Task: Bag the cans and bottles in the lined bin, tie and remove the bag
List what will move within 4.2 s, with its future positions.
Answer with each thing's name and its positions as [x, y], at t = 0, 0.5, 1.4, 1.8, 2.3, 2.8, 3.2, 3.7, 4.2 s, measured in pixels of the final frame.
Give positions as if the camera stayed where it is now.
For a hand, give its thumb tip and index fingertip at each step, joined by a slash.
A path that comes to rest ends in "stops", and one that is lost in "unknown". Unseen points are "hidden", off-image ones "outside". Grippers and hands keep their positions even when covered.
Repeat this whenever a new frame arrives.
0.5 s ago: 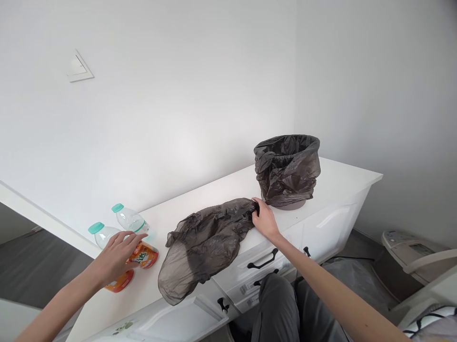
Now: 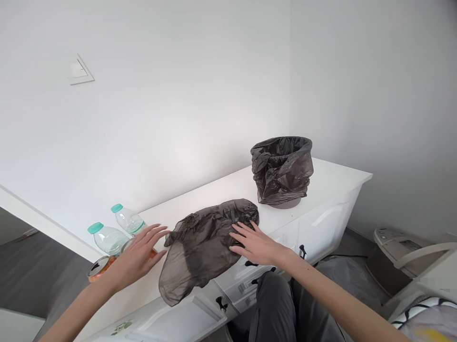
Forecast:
loose black plastic bag: [206, 244] [204, 254] [217, 240] [216, 256] [215, 245] [214, 241] [206, 235] [221, 229] [217, 238]
left hand: [163, 251]/[169, 233] [199, 224]/[195, 214] [172, 230]/[168, 239] [183, 249]/[188, 231] [194, 283]/[216, 259] [181, 247]/[185, 247] [225, 245]/[228, 223] [226, 226]/[227, 213] [225, 257]/[224, 265]
right hand: [232, 242]/[228, 234] [252, 221]/[247, 210] [233, 177]/[226, 174] [245, 205]/[245, 195] [268, 249]/[251, 226] [255, 223]/[262, 231] [251, 219]/[256, 223] [259, 241]/[265, 248] [218, 213]/[215, 217]

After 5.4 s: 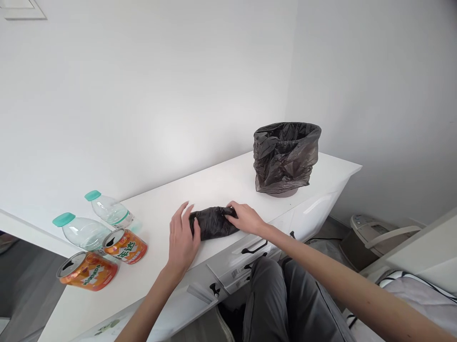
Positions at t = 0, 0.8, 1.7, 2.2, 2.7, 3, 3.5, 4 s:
loose black plastic bag: [214, 222] [209, 218] [231, 177] [235, 169] [241, 167] stops
left hand: [198, 221]/[197, 208] [206, 236]/[208, 218] [189, 225]/[187, 220] [198, 226]/[196, 220] [207, 227]/[203, 216] [207, 229]/[203, 214] [205, 230]/[200, 217] [203, 231]/[197, 218]
right hand: [228, 215]/[227, 211] [218, 221]/[212, 211] [231, 188]/[229, 184] [232, 188]/[233, 182] [231, 187]/[234, 177] [228, 198]/[232, 187] [229, 211]/[232, 198] [230, 212]/[233, 198]

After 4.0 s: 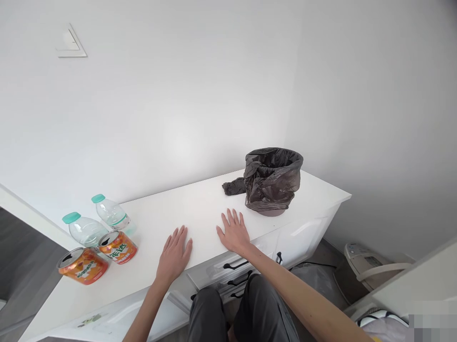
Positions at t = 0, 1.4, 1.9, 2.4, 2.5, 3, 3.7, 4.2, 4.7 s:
small bin lined with a black bag: [273, 181] [273, 181] [273, 181] [274, 182] [272, 181] [227, 194] [194, 208] [196, 209] [186, 203]
left hand: [191, 241]/[188, 228] [192, 245]/[191, 230] [191, 246]/[191, 231] [192, 245]/[192, 231] [192, 245]/[192, 230] [192, 245]/[192, 231] [179, 252]/[184, 238] [178, 253]/[178, 231] [128, 235]/[117, 210]
right hand: [218, 226]/[223, 213] [234, 237]/[226, 228] unknown

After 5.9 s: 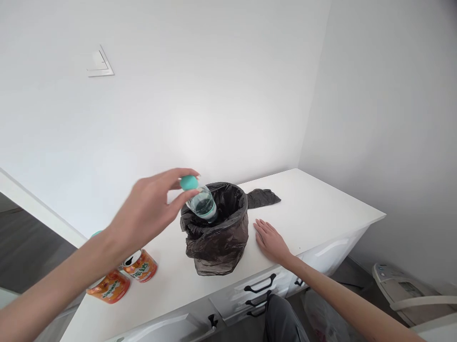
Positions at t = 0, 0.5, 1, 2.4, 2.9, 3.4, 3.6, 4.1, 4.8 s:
orange soda can: [141, 266] [141, 266] [141, 266] [141, 266] [141, 266] [141, 266] [141, 266] [144, 267] [176, 201]
clear plastic bottle with teal cap: [200, 200] [211, 212] [206, 225] hidden hidden hidden hidden hidden hidden
clear plastic bottle with teal cap: [99, 237] [99, 237] [99, 237] [99, 237] [157, 219] [204, 203] [219, 218] hidden hidden
left hand: [204, 186]/[197, 178] [216, 210]/[215, 204] [218, 197]/[216, 192] unknown

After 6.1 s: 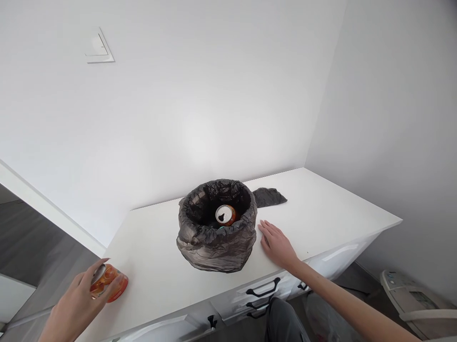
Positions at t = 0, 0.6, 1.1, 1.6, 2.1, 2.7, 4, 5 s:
orange soda can: [108, 282] [102, 290] [104, 294] [111, 289] [110, 291] [114, 284] [168, 195] [207, 207]
left hand: [120, 274]/[109, 261] [118, 271]/[91, 264] [133, 284]/[113, 297] [135, 283]/[114, 297] [135, 283]/[115, 297] [136, 283]/[116, 298] [189, 194]/[167, 177] [165, 253]/[160, 248]

